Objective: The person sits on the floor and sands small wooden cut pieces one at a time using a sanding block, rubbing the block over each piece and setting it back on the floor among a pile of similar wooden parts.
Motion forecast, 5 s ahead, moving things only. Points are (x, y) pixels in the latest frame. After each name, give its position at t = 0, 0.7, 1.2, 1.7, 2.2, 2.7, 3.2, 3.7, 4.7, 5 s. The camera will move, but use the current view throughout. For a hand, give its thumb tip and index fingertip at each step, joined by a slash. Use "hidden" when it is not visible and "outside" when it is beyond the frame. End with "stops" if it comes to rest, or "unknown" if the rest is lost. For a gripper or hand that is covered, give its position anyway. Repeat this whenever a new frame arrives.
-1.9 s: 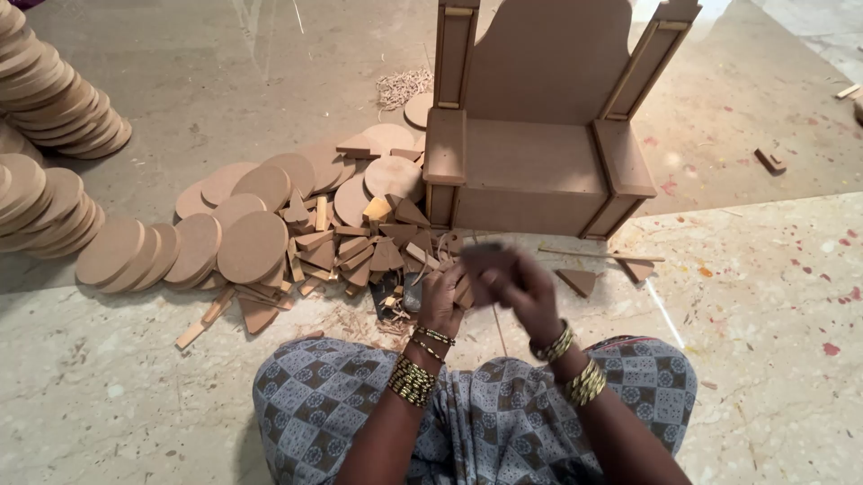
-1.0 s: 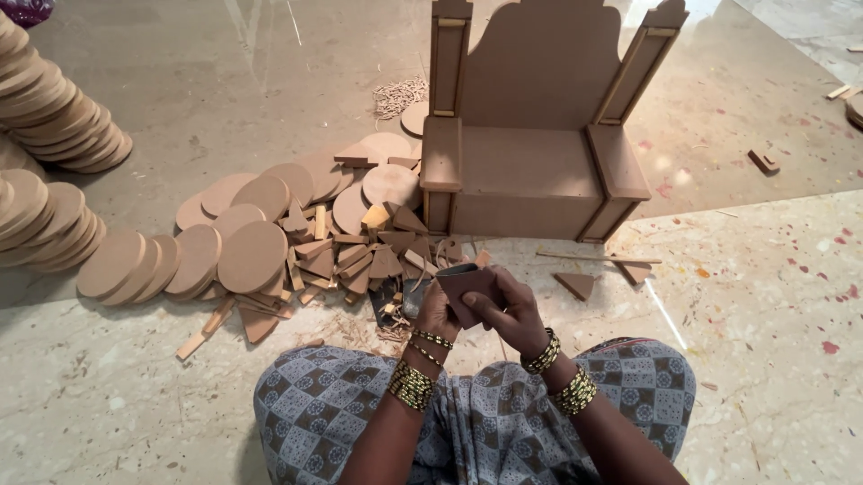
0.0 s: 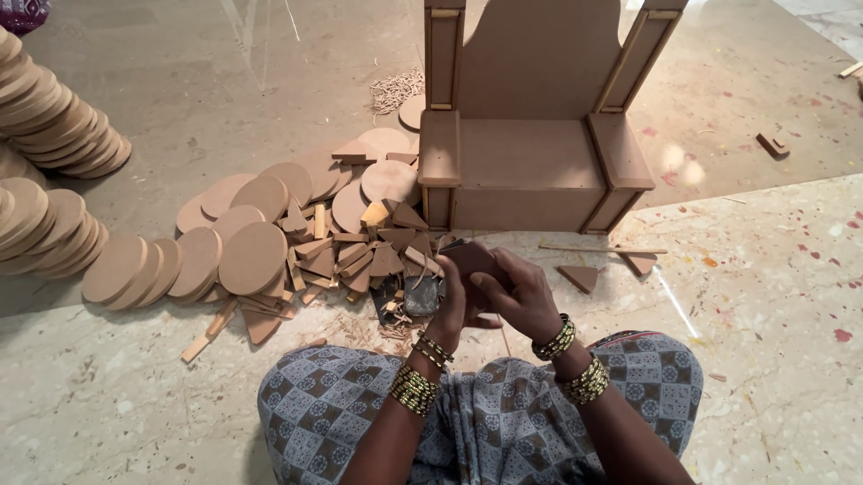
folded brown sandpaper block: (472, 267) (493, 260) (495, 266) (496, 268) (506, 259) (498, 275) (514, 271) (523, 266) (502, 267) (493, 291)
left hand: (439, 261)/(496, 271) (461, 276)/(463, 259) (468, 288)/(448, 264) (454, 278)/(471, 272) (461, 277)/(472, 263) (441, 271)/(469, 259) (441, 254)/(498, 266) (462, 268)/(483, 272) (462, 260)/(477, 263) (459, 254)/(474, 251)
right hand: (475, 279)/(481, 261) (495, 267)/(489, 259) (499, 271)/(493, 255) (495, 272)/(489, 263) (506, 263)/(503, 249) (498, 281)/(497, 261) (516, 280)/(511, 261) (524, 272)/(521, 256) (510, 270)/(515, 249) (502, 298)/(505, 282)

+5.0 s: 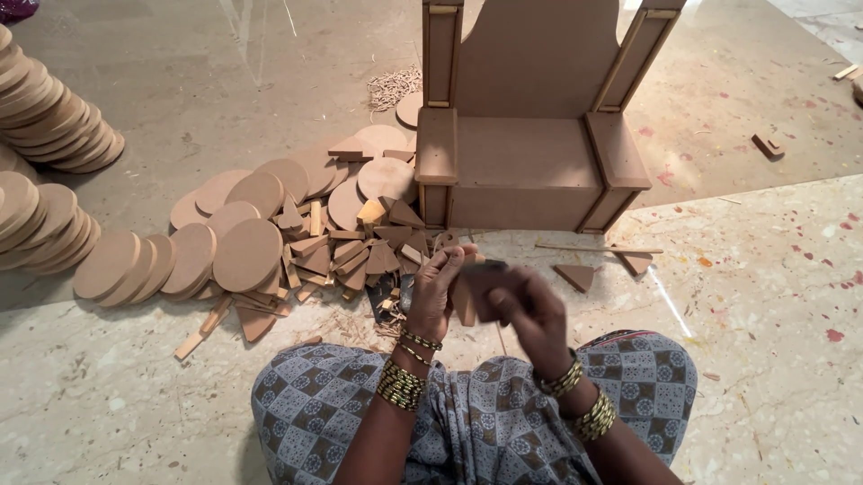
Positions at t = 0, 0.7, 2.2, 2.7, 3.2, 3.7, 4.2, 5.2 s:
folded brown sandpaper block: (489, 290) (485, 305) (443, 313) (476, 307) (497, 268) (491, 263) (496, 262) (489, 307)
triangular wooden piece: (464, 296) (463, 283) (458, 267) (470, 275) (480, 301) (480, 304) (489, 314) (467, 313)
left hand: (455, 252)/(470, 249) (440, 254)/(465, 252) (432, 261)/(457, 258) (444, 263)/(484, 266) (453, 263)/(464, 296) (458, 267)/(465, 299) (469, 274)/(475, 296) (449, 283)/(473, 288)
right hand: (498, 297)/(501, 280) (499, 309)/(497, 292) (470, 312)/(449, 301) (496, 309)/(489, 293) (519, 271)/(519, 243) (515, 268)/(518, 239) (520, 263)/(520, 235) (503, 304)/(489, 292)

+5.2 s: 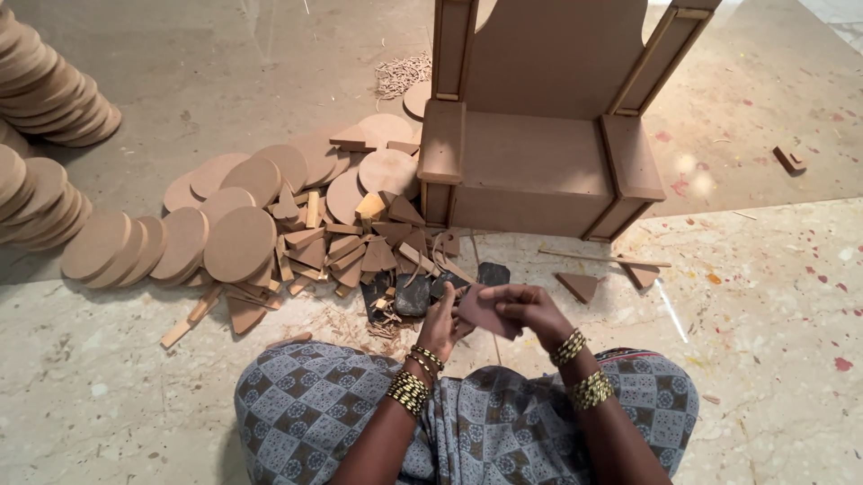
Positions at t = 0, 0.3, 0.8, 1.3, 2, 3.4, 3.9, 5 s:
folded brown sandpaper block: (485, 311) (515, 286) (560, 289) (476, 285) (473, 279) (490, 272) (484, 279) (487, 279)
triangular wooden piece: (462, 318) (496, 300) (541, 292) (566, 292) stops
triangular wooden piece with dark dot: (448, 245) (448, 245) (448, 245) (445, 243) (446, 244) (462, 296) stops
left hand: (446, 284)/(471, 289) (481, 274)/(499, 276) (530, 263)/(530, 268) (458, 258)/(453, 246) (443, 247)/(433, 247) (446, 270)/(448, 270) (446, 265)/(450, 270) (450, 263)/(452, 267)
right hand: (500, 309)/(487, 295) (528, 285)/(515, 275) (572, 285)/(568, 270) (487, 284)/(484, 265) (486, 283)/(494, 258) stops

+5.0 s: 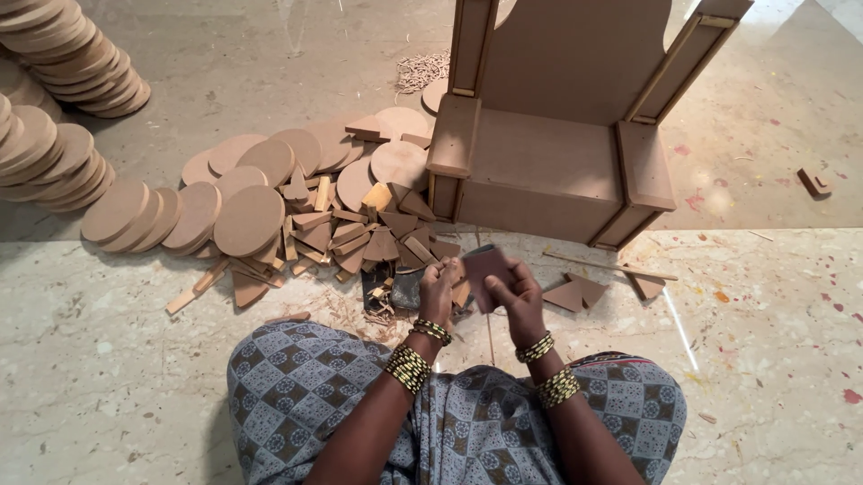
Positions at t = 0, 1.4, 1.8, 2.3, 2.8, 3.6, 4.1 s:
folded brown sandpaper block: (487, 276) (502, 266) (500, 265) (501, 266) (481, 276) (502, 274) (501, 270)
left hand: (452, 258)/(455, 263) (462, 271)/(465, 277) (461, 268)/(465, 275) (463, 269)/(461, 263) (474, 286)/(440, 237) (479, 295)/(480, 270) (455, 288)/(468, 272)
right hand: (491, 280)/(498, 261) (503, 268)/(510, 255) (502, 269)/(510, 255) (508, 271)/(510, 257) (485, 283)/(492, 264) (509, 271)/(502, 268) (502, 269)/(500, 257)

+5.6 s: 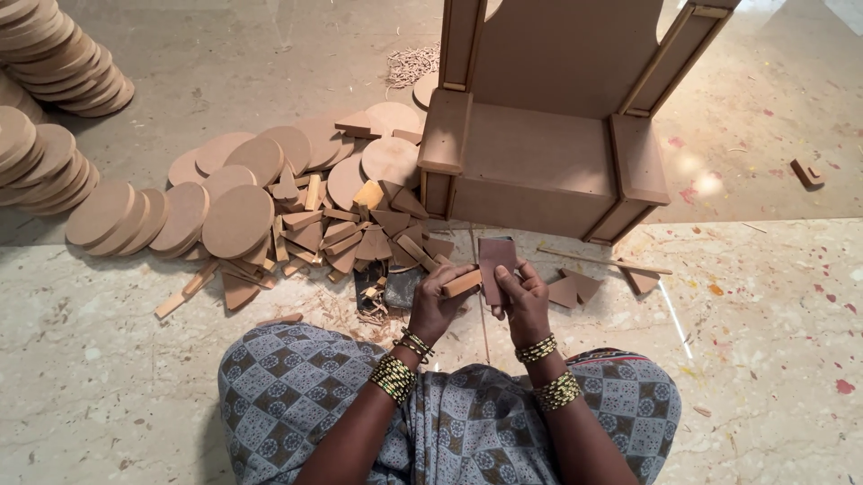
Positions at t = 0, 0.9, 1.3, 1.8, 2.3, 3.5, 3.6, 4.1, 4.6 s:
folded brown sandpaper block: (498, 269) (498, 268) (470, 261) (462, 265) (445, 270) (464, 266) (467, 267) (462, 266) (452, 270)
triangular wooden piece with dark dot: (461, 283) (457, 267) (425, 272) (426, 280) (422, 281) (437, 283) (439, 284) (436, 286) (430, 287)
left hand: (473, 290)/(471, 267) (454, 280)/(461, 272) (406, 256)/(432, 248) (445, 283)/(420, 243) (448, 282)/(437, 256) (454, 285)/(443, 267) stops
right hand: (503, 268)/(498, 258) (502, 274)/(494, 265) (474, 268)/(469, 261) (466, 267)/(475, 243) (452, 272)/(467, 241) (469, 269)/(480, 243) (469, 269)/(480, 245) (468, 269)/(477, 244) (456, 273)/(472, 244)

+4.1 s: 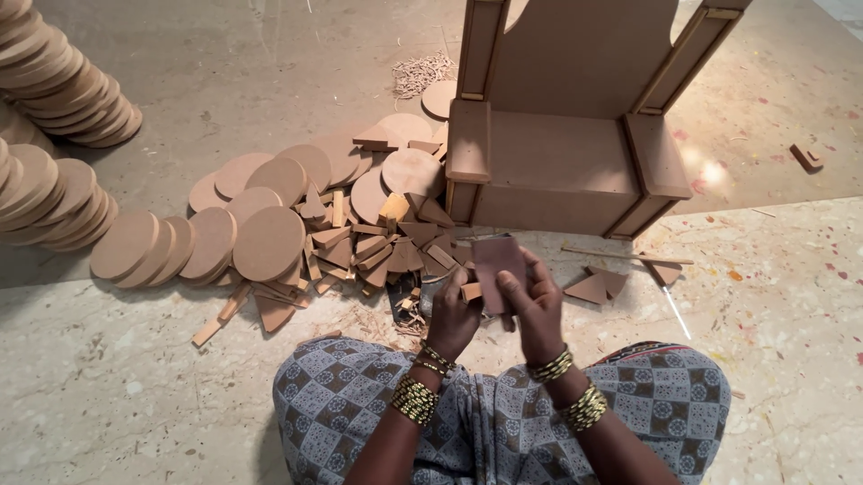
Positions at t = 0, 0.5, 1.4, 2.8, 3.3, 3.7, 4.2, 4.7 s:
folded brown sandpaper block: (499, 272) (490, 277) (509, 270) (489, 271) (495, 272) (520, 267) (514, 269) (512, 271)
right hand: (506, 275)/(511, 249) (495, 279)/(507, 249) (513, 271)/(520, 246) (493, 275)/(505, 247) (501, 278)/(514, 247) (524, 268)/(536, 242) (516, 272)/(530, 246) (518, 275)/(526, 248)

